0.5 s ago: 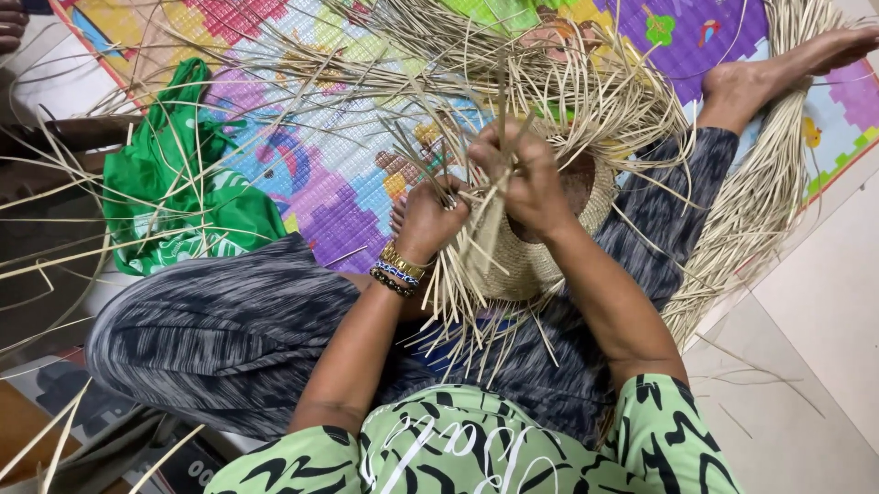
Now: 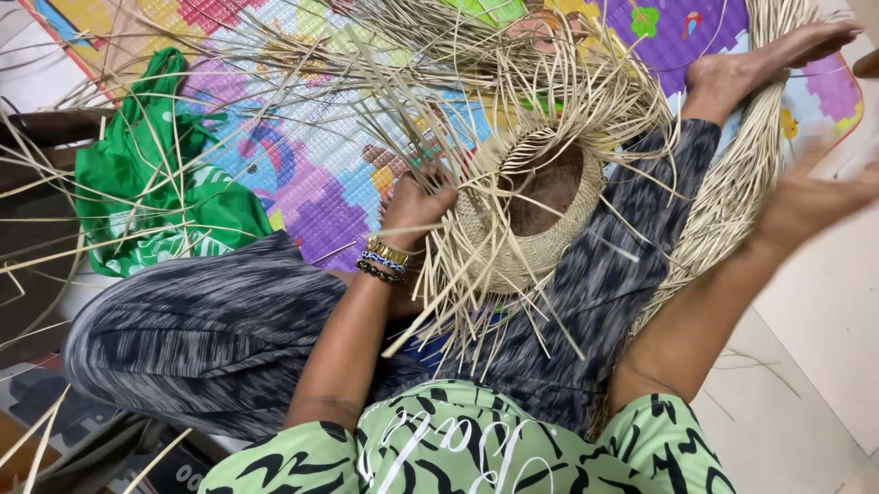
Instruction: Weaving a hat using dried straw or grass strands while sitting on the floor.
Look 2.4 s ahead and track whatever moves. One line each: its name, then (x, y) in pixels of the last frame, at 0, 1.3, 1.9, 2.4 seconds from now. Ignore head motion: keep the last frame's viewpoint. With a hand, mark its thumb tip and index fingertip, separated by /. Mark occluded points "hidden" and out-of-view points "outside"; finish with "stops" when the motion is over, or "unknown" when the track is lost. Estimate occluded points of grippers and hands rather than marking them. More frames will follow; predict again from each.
left hand: (453, 192)/(446, 174) (477, 186)/(442, 179) (470, 196)/(443, 184) (428, 176)/(462, 176)
right hand: (815, 153)/(862, 118) (492, 187)/(492, 186) (599, 115)/(590, 31) (535, 174)/(522, 143)

